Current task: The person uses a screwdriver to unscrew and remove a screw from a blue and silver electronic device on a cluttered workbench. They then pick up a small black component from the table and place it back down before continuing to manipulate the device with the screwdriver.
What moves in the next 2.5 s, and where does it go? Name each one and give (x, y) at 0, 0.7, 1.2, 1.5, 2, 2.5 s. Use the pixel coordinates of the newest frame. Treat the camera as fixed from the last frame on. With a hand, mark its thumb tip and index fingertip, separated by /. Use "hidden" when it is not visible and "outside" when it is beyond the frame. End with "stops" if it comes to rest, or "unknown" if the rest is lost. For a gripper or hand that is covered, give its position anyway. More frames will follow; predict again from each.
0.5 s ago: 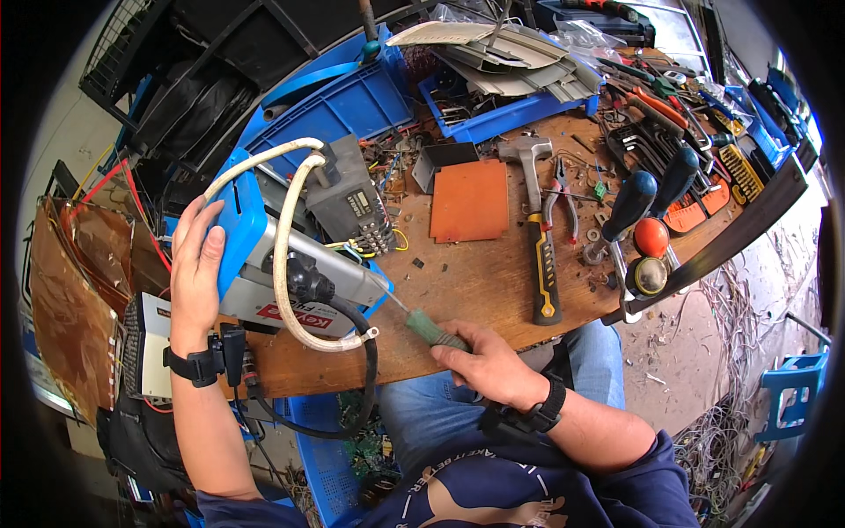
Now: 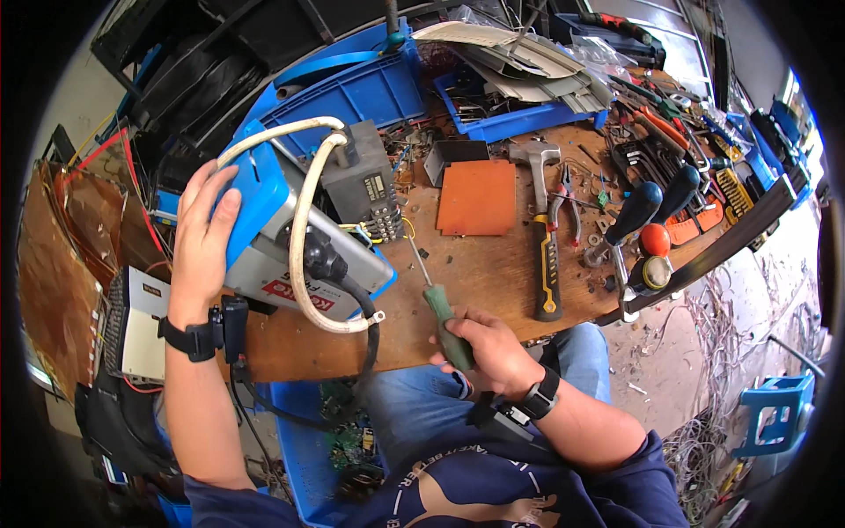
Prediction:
green-handled screwdriver: (438, 301) (423, 310) (424, 304) (423, 301) stops
left hand: (231, 192)/(228, 172) (443, 376)/(439, 373) (449, 350)/(448, 353) (447, 350)/(446, 351) stops
right hand: (449, 319)/(437, 325) (423, 327)/(424, 325) (424, 324)/(432, 315) (424, 309)/(427, 303) stops

